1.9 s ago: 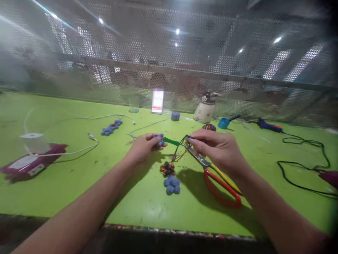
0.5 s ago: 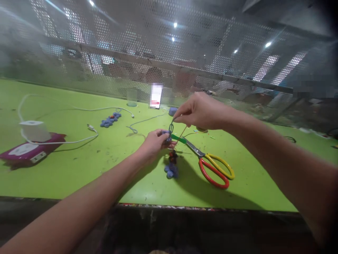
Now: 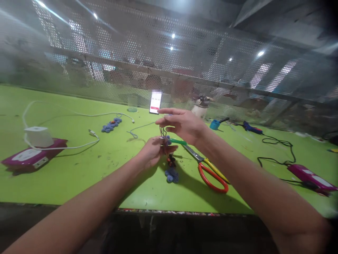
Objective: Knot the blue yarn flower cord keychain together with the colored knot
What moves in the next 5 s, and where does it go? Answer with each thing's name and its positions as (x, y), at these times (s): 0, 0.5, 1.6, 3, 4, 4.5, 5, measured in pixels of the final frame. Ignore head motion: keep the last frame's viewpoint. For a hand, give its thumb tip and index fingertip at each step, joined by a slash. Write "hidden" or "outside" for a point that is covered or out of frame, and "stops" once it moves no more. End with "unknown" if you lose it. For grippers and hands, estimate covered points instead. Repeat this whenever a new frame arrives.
green-handled crochet hook: (177, 142) hidden (174, 144) (180, 151) (177, 147) (175, 144) (176, 142)
left hand: (168, 139)/(169, 139) (169, 140)/(171, 138) (172, 142)/(172, 141) (175, 147)/(175, 147) (173, 142)/(172, 143) (174, 143)/(174, 143) (170, 146)/(174, 139)
right hand: (165, 119)/(157, 113) (154, 132)/(148, 120) (175, 145)/(177, 153) (163, 129)/(162, 133) (181, 135)/(183, 141) (175, 146)/(174, 149) (175, 145)/(177, 151)

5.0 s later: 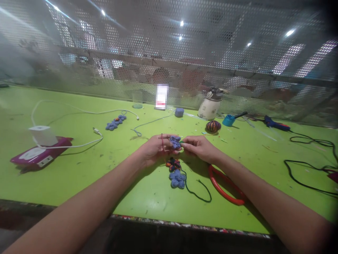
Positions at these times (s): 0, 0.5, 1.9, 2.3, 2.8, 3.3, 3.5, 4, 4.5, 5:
green-handled crochet hook: (182, 141) (182, 144) (182, 145) (183, 144) (185, 146) (191, 146) (194, 147) (197, 148) (196, 143) (196, 138)
left hand: (174, 146)/(179, 139) (157, 142)/(164, 135) (177, 145)/(170, 151) (176, 142)/(169, 149) (175, 145)/(169, 147) (176, 146)/(169, 147) (176, 148)/(169, 148) (178, 150)/(169, 149) (178, 147)/(171, 142) (179, 140)/(171, 137)
right hand: (181, 146)/(183, 151) (180, 146)/(184, 152) (180, 147)/(183, 153) (181, 146)/(183, 152) (186, 148)/(183, 150) (192, 150)/(188, 150) (195, 151)/(190, 151) (199, 149)/(191, 149) (197, 146)/(191, 147) (196, 140)/(192, 141)

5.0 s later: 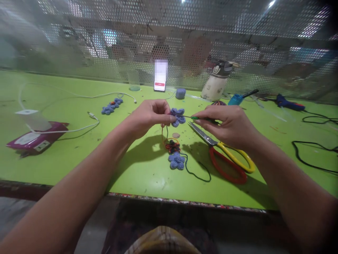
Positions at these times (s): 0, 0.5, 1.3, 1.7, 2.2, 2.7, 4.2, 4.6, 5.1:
green-handled crochet hook: (196, 118) (195, 120) (191, 123) (186, 122) (187, 124) (187, 124) (191, 129) (190, 131) (188, 132)
left hand: (177, 120)/(168, 118) (178, 122)/(182, 107) (171, 125)/(177, 117) (169, 123)/(174, 113) (171, 124)/(175, 116) (172, 124)/(176, 117) (171, 131)/(178, 121) (174, 131)/(179, 125) (176, 132)/(181, 125)
right hand: (196, 121)/(191, 122) (196, 124)/(191, 125) (191, 126)/(186, 127) (186, 125)/(182, 126) (187, 126)/(183, 127) (187, 127)/(182, 128) (191, 131)/(186, 132) (189, 133)/(187, 138) (188, 134)/(187, 140)

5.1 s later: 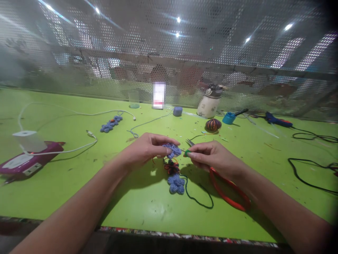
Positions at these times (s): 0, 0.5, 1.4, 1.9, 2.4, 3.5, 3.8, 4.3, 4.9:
blue yarn flower keychain with colored knot: (173, 169) (174, 168) (174, 167) (177, 173) (179, 176) (165, 166) (166, 164) (167, 163) (164, 163)
green-handled crochet hook: (187, 152) (187, 152) (197, 153) (205, 162) (199, 162) (209, 141) (208, 138) (222, 130) (217, 137)
left hand: (175, 154)/(180, 145) (177, 150)/(182, 146) (176, 146)/(181, 150) (176, 160)/(183, 161) (179, 167)/(188, 164) (174, 150)/(173, 147) (173, 151)/(173, 146) (178, 151)/(171, 147) (177, 153)/(179, 144)
right hand: (187, 156)/(187, 160) (187, 155)/(187, 160) (198, 156)/(192, 154) (211, 164)/(202, 166) (201, 167)/(197, 169) (209, 146)/(204, 139) (209, 142)/(204, 134) (218, 137)/(213, 131) (215, 142)/(212, 138)

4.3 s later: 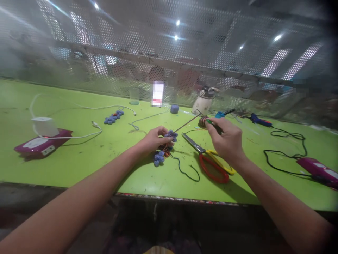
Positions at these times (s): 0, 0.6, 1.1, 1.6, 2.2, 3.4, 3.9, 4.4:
green-handled crochet hook: (209, 121) (206, 128) (193, 130) (186, 132) (191, 129) (182, 135) (190, 135) (189, 138)
left hand: (174, 139)/(168, 136) (173, 141)/(175, 134) (175, 141)/(172, 137) (175, 141)/(177, 138) (175, 145)/(175, 141) (172, 136)/(171, 135) (173, 134)/(171, 136) (173, 132)/(170, 134)
right hand: (206, 126)/(203, 122) (204, 132)/(202, 129) (185, 134)/(185, 135) (175, 139)/(179, 140) (181, 138)/(186, 138) (173, 140)/(173, 137) (178, 139)/(179, 144) (181, 139)/(182, 147)

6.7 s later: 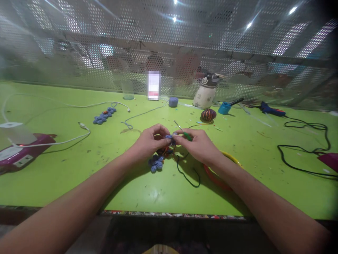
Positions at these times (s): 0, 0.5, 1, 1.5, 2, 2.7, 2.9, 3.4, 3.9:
blue yarn flower keychain with colored knot: (163, 152) (165, 153) (170, 149) (170, 150) (165, 149) (162, 142) stops
green-handled crochet hook: (186, 135) (187, 133) (193, 128) (193, 129) (191, 125) (183, 139) (187, 136) (215, 118) (210, 123)
left hand: (174, 141)/(169, 137) (175, 145)/(175, 136) (174, 157)/(178, 133) (173, 136)/(178, 141) (173, 139)/(177, 136) (164, 132)/(166, 130) (164, 132)/(165, 130) (166, 132)/(166, 129) (162, 131)/(161, 128)
right hand: (174, 136)/(173, 137) (171, 135)/(172, 138) (179, 130)/(179, 133) (177, 130)/(179, 133) (177, 126)/(174, 132) (166, 149)/(167, 142) (173, 144)/(176, 144) (195, 120)/(197, 123) (199, 133)/(201, 135)

